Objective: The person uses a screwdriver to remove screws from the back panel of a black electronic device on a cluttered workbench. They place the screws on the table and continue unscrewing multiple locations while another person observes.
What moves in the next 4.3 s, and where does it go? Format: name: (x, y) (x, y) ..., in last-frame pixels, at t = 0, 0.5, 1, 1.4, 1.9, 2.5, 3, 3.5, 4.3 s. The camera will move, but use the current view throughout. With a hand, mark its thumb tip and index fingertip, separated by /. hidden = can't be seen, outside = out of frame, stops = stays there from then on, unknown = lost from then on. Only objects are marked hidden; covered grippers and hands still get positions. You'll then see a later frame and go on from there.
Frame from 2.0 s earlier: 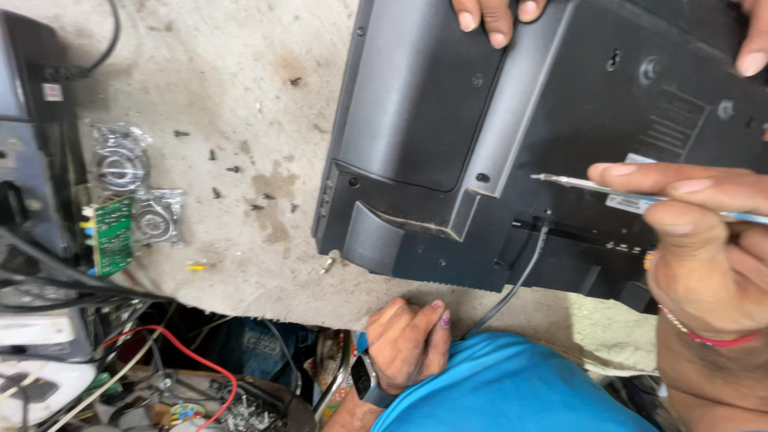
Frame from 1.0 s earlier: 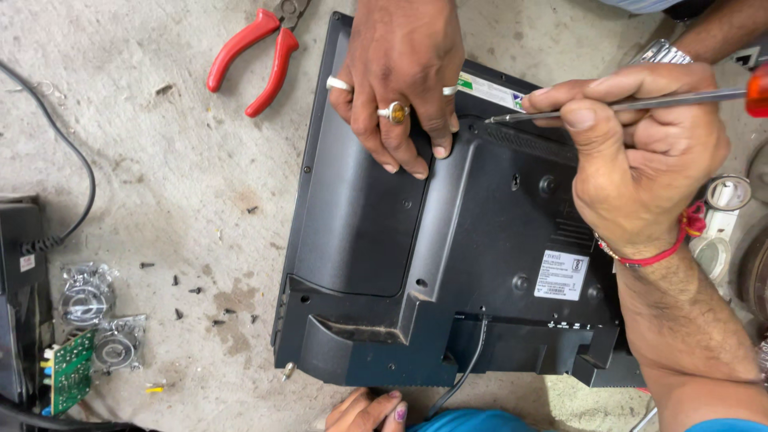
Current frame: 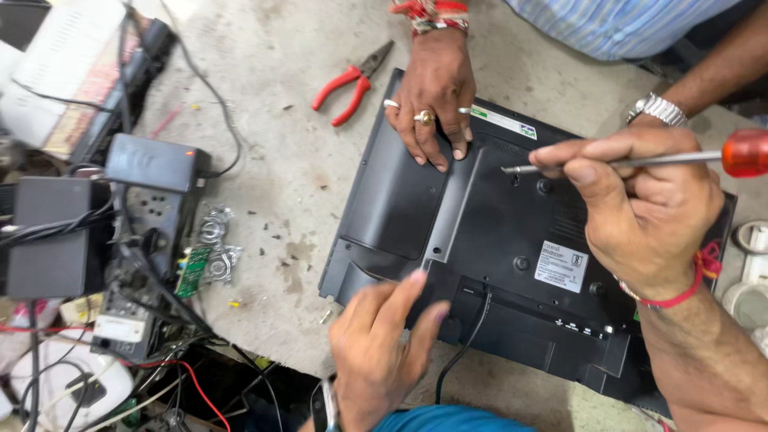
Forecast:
red-handled screwdriver: (708, 156) (743, 271) (751, 275) (744, 265) (750, 277) outside (763, 139) (654, 74) (591, 90)
small black screw: (504, 169) (505, 258) (503, 261) (508, 271) (507, 267) (538, 263) (538, 178) (511, 126) hidden
left hand: (430, 308)/(410, 277) (512, 265)/(507, 249) (497, 263)/(515, 263) (499, 261)/(511, 281) (486, 241)/(506, 276) (529, 261)/(533, 279) (497, 265)/(494, 236) (472, 260)/(468, 232) (475, 258)/(471, 233)
right hand: (560, 153)/(566, 153) (588, 259)/(586, 250) (596, 270)/(594, 258) (597, 275)/(594, 258) (596, 273)/(597, 259) (615, 247)/(611, 231) (628, 150)/(626, 148) (553, 103)/(561, 99) (507, 113)/(514, 110)

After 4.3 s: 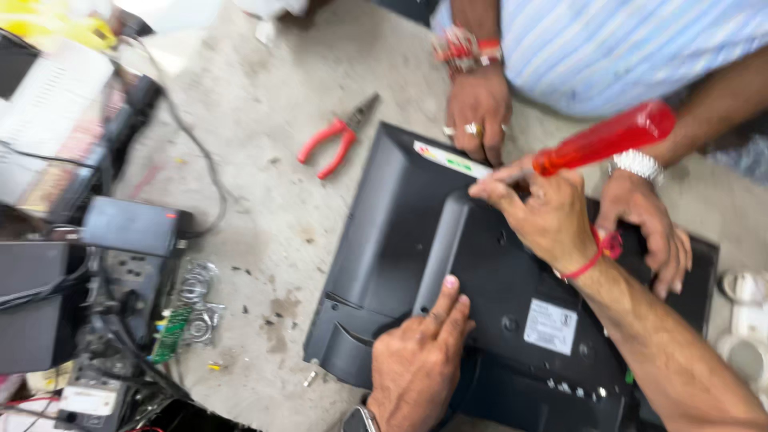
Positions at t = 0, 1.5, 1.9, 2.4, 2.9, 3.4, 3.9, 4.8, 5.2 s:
red-handled screwdriver: (558, 157) (544, 149) (532, 154) (659, 201) outside outside outside outside outside
small black screw: hidden hidden hidden (526, 229) outside outside outside outside outside
left hand: (466, 328)/(458, 302) (465, 320)/(456, 297) (475, 323)/(466, 301) (500, 325)/(491, 313) (433, 380)/(435, 356) outside outside outside outside
right hand: (480, 181)/(486, 177) (481, 175)/(486, 171) (481, 178)/(483, 172) (568, 204)/(566, 199) outside outside outside outside outside

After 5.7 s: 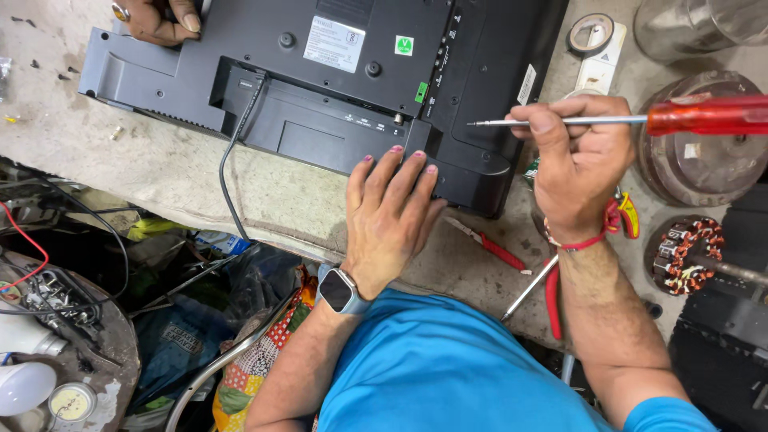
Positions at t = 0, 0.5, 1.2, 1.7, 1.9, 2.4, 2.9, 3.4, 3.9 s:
red-handled screwdriver: (654, 119) (602, 55) (568, 39) outside outside outside outside outside outside
small black screw: (470, 124) (457, 90) hidden hidden hidden hidden hidden hidden hidden
left hand: (438, 204)/(431, 171) (439, 197)/(432, 166) (444, 203)/(439, 172) (446, 180)/(433, 149) (444, 175)/(431, 143) (451, 171)/(434, 139) (472, 17)/(466, 20) (472, 35)/(478, 31) (499, 25)/(499, 21)
right hand: (543, 111)/(559, 111) (501, 69)/(523, 71) (480, 71)/(499, 72) (490, 22)/(508, 18) (485, 16)/(487, 2) (482, 7)/(491, 2) outside outside outside

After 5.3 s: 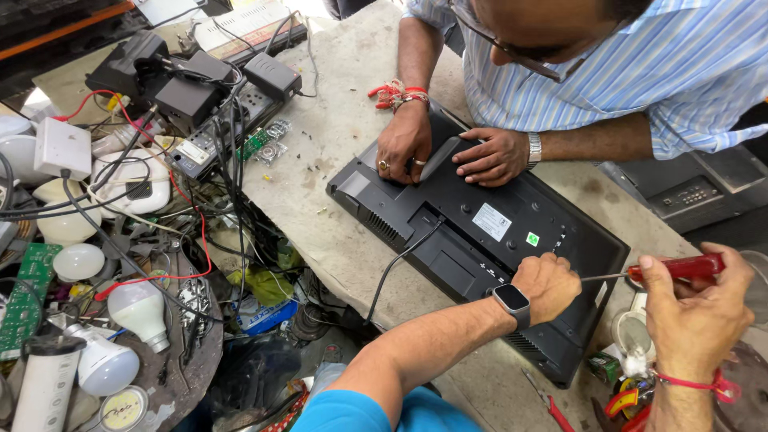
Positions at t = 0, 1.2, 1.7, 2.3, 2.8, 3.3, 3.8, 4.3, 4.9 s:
red-handled screwdriver: (642, 272) (615, 302) (629, 334) (687, 387) (646, 415) (632, 403) (653, 408) (630, 403) (615, 403)
small black screw: hidden hidden hidden hidden (493, 357) (497, 360) (510, 354) (494, 345) (495, 347)
left hand: (557, 290)/(559, 282) (315, 175)/(313, 168) (327, 172)/(324, 173) (385, 268)/(382, 289) (482, 359)/(492, 353) (481, 346)/(491, 337) (478, 341)/(482, 350) stops
right hand: (649, 260)/(705, 256) (621, 299)/(617, 302) (640, 331)/(638, 333) (654, 361)/(651, 369) (576, 377)/(573, 376) (571, 371)/(563, 372) (588, 383)/(592, 376) (557, 376)/(569, 370) (540, 372)/(548, 365)

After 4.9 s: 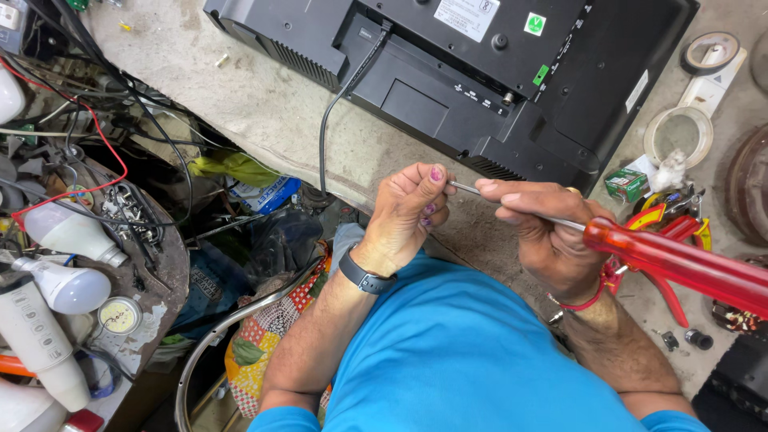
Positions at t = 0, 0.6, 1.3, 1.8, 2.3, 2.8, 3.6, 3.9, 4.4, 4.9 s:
red-handled screwdriver: (602, 235) (639, 27) outside outside outside outside outside outside outside outside
small black screw: (451, 182) (450, 56) (418, 34) (412, 28) (458, 1) (461, 18) (427, 25) (426, 28) stops
left hand: (432, 169)/(447, 182) (442, 124)/(447, 108) (405, 48)/(409, 35) (424, 56)/(408, 34) (429, 43)/(417, 25) (426, 41)/(428, 24) (426, 33)/(411, 39) (424, 35)/(411, 38) (416, 40)/(412, 36) (415, 39)/(410, 38)
right hand: (505, 209)/(515, 200) (537, 29)/(551, 27) (463, 11)/(461, 5) (456, 4)/outside outside outside outside outside outside outside

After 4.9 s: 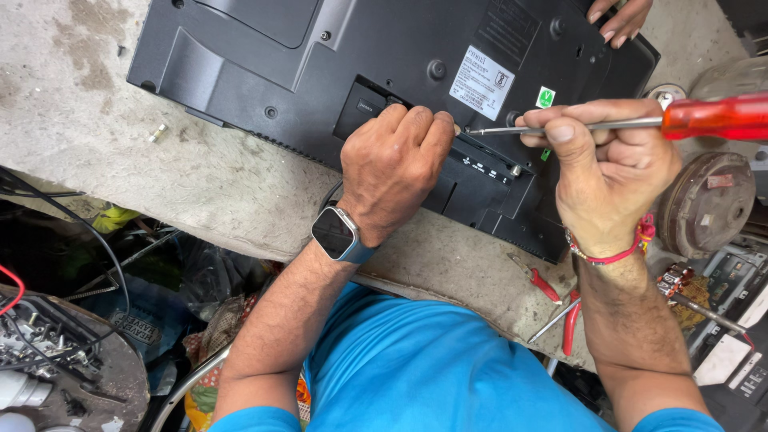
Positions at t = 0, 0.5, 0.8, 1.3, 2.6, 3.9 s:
red-handled screwdriver: (666, 121) (624, 203) (615, 213) (586, 197) (619, 135) (627, 108)
small black screw: (468, 131) (464, 131) (464, 130) hidden (462, 150) (481, 163)
left hand: (445, 124)/(440, 123) (440, 125)/(442, 119) (441, 127)/(448, 108) (442, 133)/(455, 105) (436, 135)/(455, 110) (372, 261)/(379, 217)
right hand: (562, 115)/(574, 110) (526, 159)/(549, 152) (518, 165)/(543, 161) (494, 155)/(506, 146) (503, 136)/(518, 128) (542, 122)/(553, 122)

